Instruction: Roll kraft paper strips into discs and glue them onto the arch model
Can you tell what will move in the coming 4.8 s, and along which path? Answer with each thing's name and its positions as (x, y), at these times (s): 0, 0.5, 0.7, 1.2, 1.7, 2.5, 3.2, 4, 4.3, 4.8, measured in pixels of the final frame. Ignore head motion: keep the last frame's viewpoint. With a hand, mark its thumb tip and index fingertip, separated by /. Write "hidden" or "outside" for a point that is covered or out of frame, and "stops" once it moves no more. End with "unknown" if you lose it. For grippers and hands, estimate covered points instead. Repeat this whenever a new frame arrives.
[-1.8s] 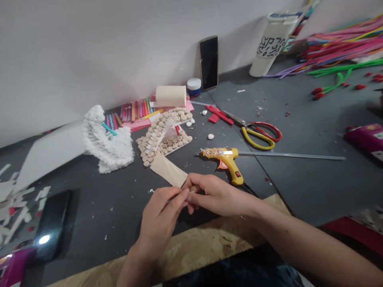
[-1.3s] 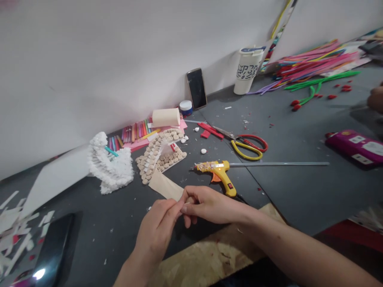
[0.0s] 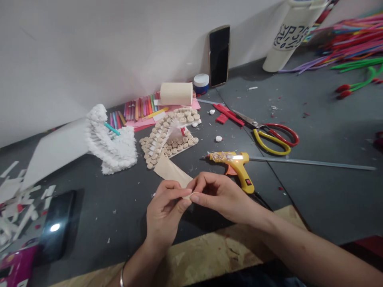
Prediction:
left hand: (190, 198)/(189, 191) (187, 200)/(183, 194) (188, 201)/(186, 195) (185, 201)/(182, 200) (186, 200)/(186, 199) (185, 198)/(190, 198) (189, 194)/(186, 191) (184, 192)/(179, 190) (185, 191)/(181, 190) (187, 194)/(190, 183)
right hand: (190, 197)/(200, 198) (190, 200)/(198, 204) (189, 201)/(195, 203) (188, 199)/(192, 201) (189, 197)/(191, 200) (195, 191)/(194, 200) (196, 187)/(196, 196) (190, 197)/(189, 205) (187, 195)/(187, 198) (189, 192)/(192, 191)

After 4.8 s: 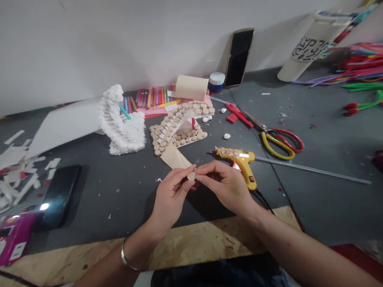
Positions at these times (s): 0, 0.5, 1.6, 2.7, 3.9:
small rolled kraft paper disc: (191, 176) (192, 177) (185, 175) (175, 174) (169, 174)
yellow hot glue gun: (240, 158) (240, 158) (240, 159) (254, 162) (224, 183)
left hand: (194, 179)/(197, 169) (194, 177)/(197, 171) (191, 174)/(188, 174) (180, 173)/(178, 174) (173, 172)/(172, 171)
right hand: (196, 177)/(198, 176) (199, 177)/(200, 178) (241, 174)/(251, 177) (236, 181)/(240, 187) (199, 189)/(213, 191)

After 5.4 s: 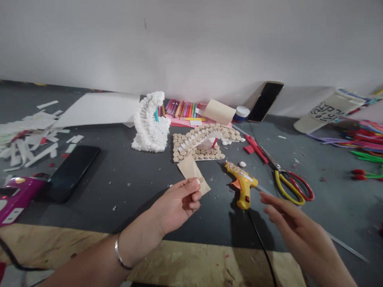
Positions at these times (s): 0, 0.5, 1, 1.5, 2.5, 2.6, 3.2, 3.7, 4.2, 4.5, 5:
small rolled kraft paper disc: (196, 183) (192, 223) (176, 232) (176, 220) (176, 221) (176, 220) (177, 221) (190, 223) (210, 191) (200, 186) (201, 189)
yellow hot glue gun: (243, 179) (243, 179) (243, 179) (243, 179) (243, 179) (243, 179) (243, 179) (243, 179) (244, 177) (242, 180) (257, 181)
left hand: (201, 182)/(195, 187) (197, 234)/(192, 223) (175, 243)/(172, 232) (171, 220)/(171, 220) (173, 224)/(173, 224) (173, 224)/(173, 224) (180, 221)/(175, 228) (191, 225)/(187, 223) (212, 189)/(214, 191) (196, 182)/(204, 186) (205, 189)/(204, 185)
right hand: (263, 207)/(257, 196) (241, 194)/(233, 189) (245, 195)/(236, 191) (243, 196)/(235, 193) (244, 198)/(234, 195) (244, 198)/(235, 195) (244, 198)/(234, 196) (255, 194)/(247, 187) (244, 191)/(250, 194) (242, 189)/(248, 194) (256, 194)/(255, 190)

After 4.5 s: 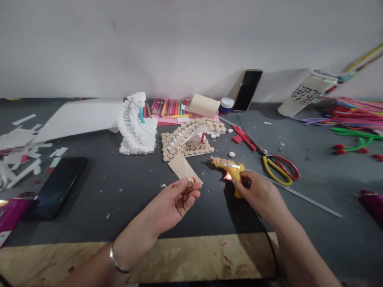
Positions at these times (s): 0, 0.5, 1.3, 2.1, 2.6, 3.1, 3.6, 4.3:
small rolled kraft paper disc: (190, 183) (189, 186) (187, 182) (186, 182) (186, 181) (183, 179) (181, 175) (195, 158)
yellow hot glue gun: (232, 171) (244, 170) (238, 189) (230, 199) (230, 200) (231, 199) (238, 166) (242, 168)
left hand: (187, 180)/(193, 182) (192, 186)/(193, 181) (185, 181)/(187, 181) (186, 185)/(187, 181) (185, 184)/(187, 180) (184, 179)/(184, 179) (180, 173)/(180, 180) (195, 163)/(193, 153)
right hand: (232, 180)/(240, 183) (244, 183)/(244, 179) (223, 199)/(222, 200) (215, 211)/(226, 209) (211, 209)/(226, 209) (213, 207)/(227, 207) (230, 175)/(237, 173) (251, 178)/(248, 164)

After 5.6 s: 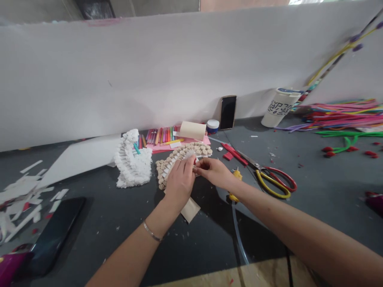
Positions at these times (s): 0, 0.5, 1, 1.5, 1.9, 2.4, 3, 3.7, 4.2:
left hand: (193, 170)/(196, 156) (190, 170)/(193, 167) (195, 176)/(202, 171) (193, 173)/(195, 169) (185, 177)/(185, 165) (187, 195)/(187, 185) (189, 199)/(186, 186) (188, 198)/(186, 185) (186, 195)/(185, 184)
right hand: (194, 168)/(197, 171) (199, 167)/(202, 168) (202, 174)/(204, 176) (196, 173)/(199, 172) (198, 167)/(198, 165) (196, 166)/(196, 164) (199, 168)/(194, 165) (197, 170)/(195, 170) (205, 166)/(198, 162)

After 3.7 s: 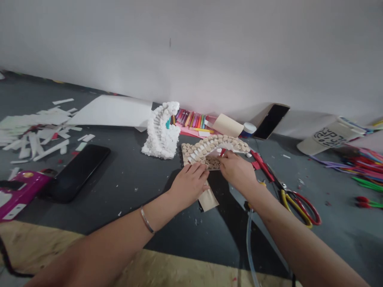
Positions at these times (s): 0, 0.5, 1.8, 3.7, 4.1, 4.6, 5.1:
left hand: (208, 185)/(209, 173) (207, 182)/(208, 171) (220, 156)/(215, 159) (224, 150)/(218, 154) (224, 151)/(219, 155) (223, 158)/(218, 161) (220, 158)/(215, 160)
right hand: (223, 163)/(218, 162) (233, 162)/(224, 156) (227, 162)/(227, 158) unknown

